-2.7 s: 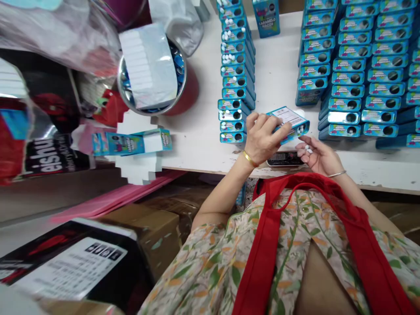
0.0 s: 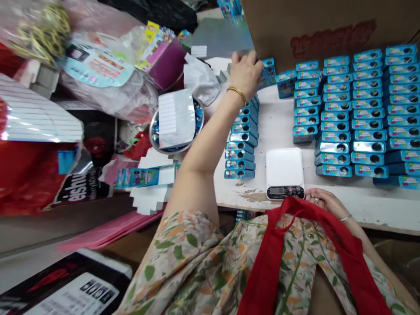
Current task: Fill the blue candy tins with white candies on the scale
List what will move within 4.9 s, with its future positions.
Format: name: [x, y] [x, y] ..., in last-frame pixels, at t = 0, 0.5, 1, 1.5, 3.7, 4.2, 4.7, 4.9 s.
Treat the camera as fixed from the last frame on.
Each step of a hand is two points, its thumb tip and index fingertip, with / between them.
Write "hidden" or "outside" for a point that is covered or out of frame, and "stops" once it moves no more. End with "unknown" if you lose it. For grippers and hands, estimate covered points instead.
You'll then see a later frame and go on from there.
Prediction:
blue candy tin: [261, 74] [292, 161] [284, 164] stops
left hand: [263, 82]/[264, 75] [294, 162]/[294, 161] [251, 183]/[249, 181] [259, 187]/[259, 188] unknown
right hand: [311, 194]/[307, 193] [311, 204]/[308, 200] [310, 208]/[312, 205] [293, 165]/[292, 165] unknown

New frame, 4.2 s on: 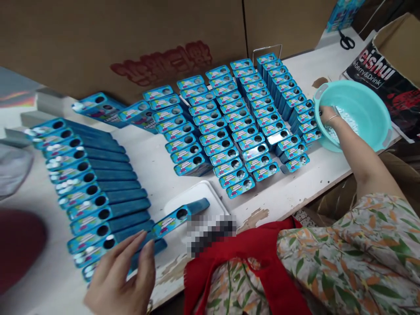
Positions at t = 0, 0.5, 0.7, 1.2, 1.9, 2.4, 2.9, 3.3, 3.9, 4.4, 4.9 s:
blue candy tin: [180, 218] [180, 218] [180, 218] [180, 218] [180, 218] [180, 218] [180, 218] [183, 217] [181, 223] [174, 219] [167, 227]
handful of white candies: hidden [343, 122] [314, 137] [180, 205] [193, 208] [187, 207] [177, 218] [217, 218] [210, 219] [225, 218] hidden
left hand: [151, 252]/[144, 235] [152, 248]/[146, 245] [152, 254]/[155, 247] [153, 276]/[159, 264] [157, 268]/[166, 257] [156, 266]/[161, 254] [181, 230]/[154, 215] [194, 226]/[193, 219] [188, 232]/[185, 224] [185, 227]/[164, 209] [249, 223]/[253, 215]
right hand: [312, 117]/[315, 114] [341, 114]/[344, 114] [321, 113]/[323, 112] [181, 213]/[177, 217] [188, 205]/[187, 209] [189, 209]/[185, 209] [179, 221]/[181, 218] [212, 205]/[209, 211] [203, 210]/[200, 216] [218, 213]/[216, 213] [238, 215]/[239, 218]

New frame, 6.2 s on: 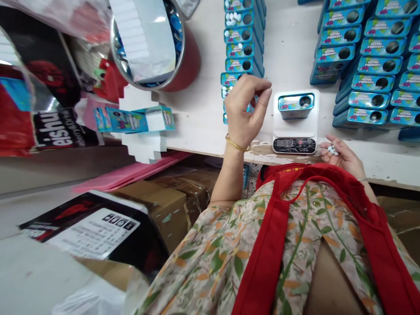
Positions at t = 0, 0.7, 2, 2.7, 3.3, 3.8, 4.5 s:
blue candy tin: [296, 105] [296, 105] [296, 105] [296, 105] [296, 105] [309, 0] outside
handful of white candies: [332, 151] [332, 155] [331, 150] [329, 152] [325, 125] [339, 150] [332, 148]
left hand: [270, 92]/[273, 92] [270, 98]/[271, 100] [281, 113]/[279, 79] [268, 106]/[268, 88] [293, 117]/[294, 89] [302, 6]/outside outside
right hand: [332, 141]/[329, 138] [330, 140]/[327, 143] [330, 137]/[326, 141] [328, 139]/[326, 142] [320, 106]/[316, 113] [339, 136]/[330, 141] [330, 137]/[325, 145]

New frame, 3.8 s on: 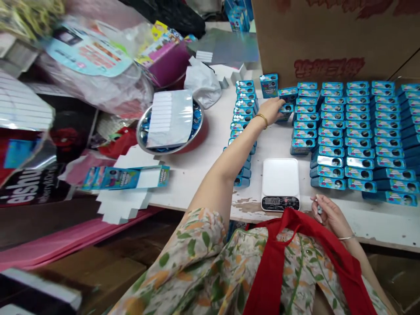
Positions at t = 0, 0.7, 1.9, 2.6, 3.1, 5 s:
blue candy tin: [269, 86] [270, 85] [283, 177] stops
handful of white candies: [319, 209] [313, 206] [318, 230] [291, 174] hidden hidden
left hand: [280, 113]/[284, 105] [269, 85]/[268, 76] [255, 202]/[256, 194] [257, 200]/[258, 196] [276, 202]/[270, 175] unknown
right hand: [316, 198]/[311, 200] [310, 197]/[308, 203] [311, 232]/[310, 220] [285, 176]/[286, 175] [295, 171]/[291, 161] [414, 172]/outside

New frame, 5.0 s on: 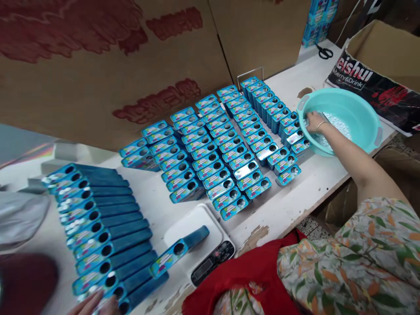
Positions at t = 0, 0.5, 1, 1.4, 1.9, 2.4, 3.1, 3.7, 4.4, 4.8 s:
blue candy tin: [178, 251] [178, 251] [178, 251] [178, 251] [178, 251] [178, 251] [187, 248] [171, 257] [178, 245] [155, 268]
handful of white candies: hidden [325, 118] [260, 172] [178, 239] [174, 235] [194, 239] [215, 244] [204, 247] [221, 244] [234, 241]
right hand: [304, 133]/[306, 119] [309, 109]/[316, 119] unknown

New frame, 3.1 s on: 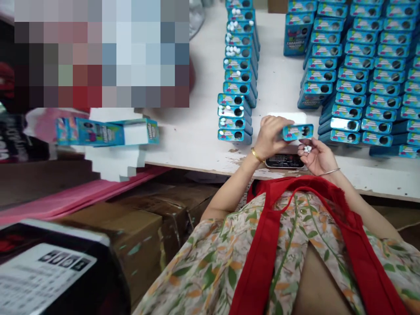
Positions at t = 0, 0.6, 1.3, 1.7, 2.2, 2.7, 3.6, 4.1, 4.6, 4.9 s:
blue candy tin: [297, 133] [287, 129] [287, 126] [286, 125] [286, 125] [289, 124] [293, 51] stops
blue candy tin: [234, 136] [234, 136] [234, 136] [234, 136] [234, 136] [234, 136] [238, 132] [276, 128] [288, 125] [288, 125]
handful of white candies: [307, 149] [304, 143] [313, 153] [317, 159] [315, 160] [307, 157] [306, 160] [309, 167] [314, 165] [318, 163]
left hand: [297, 138]/[293, 121] [285, 141]/[286, 131] [291, 135]/[284, 121] [262, 127]/[257, 105] [266, 132]/[262, 113] [291, 131]/[290, 113] [251, 135]/[246, 128] [278, 135]/[276, 134] [287, 126]/[282, 115] [251, 135]/[248, 133]
right hand: [308, 134]/[304, 140] [304, 131]/[299, 135] [311, 147]/[309, 144] [315, 155]/[311, 151] [314, 156]/[311, 152] [306, 151]/[302, 150] [303, 154]/[300, 153] [307, 161]/[304, 160] [312, 160]/[309, 158] [310, 163]/[308, 159]

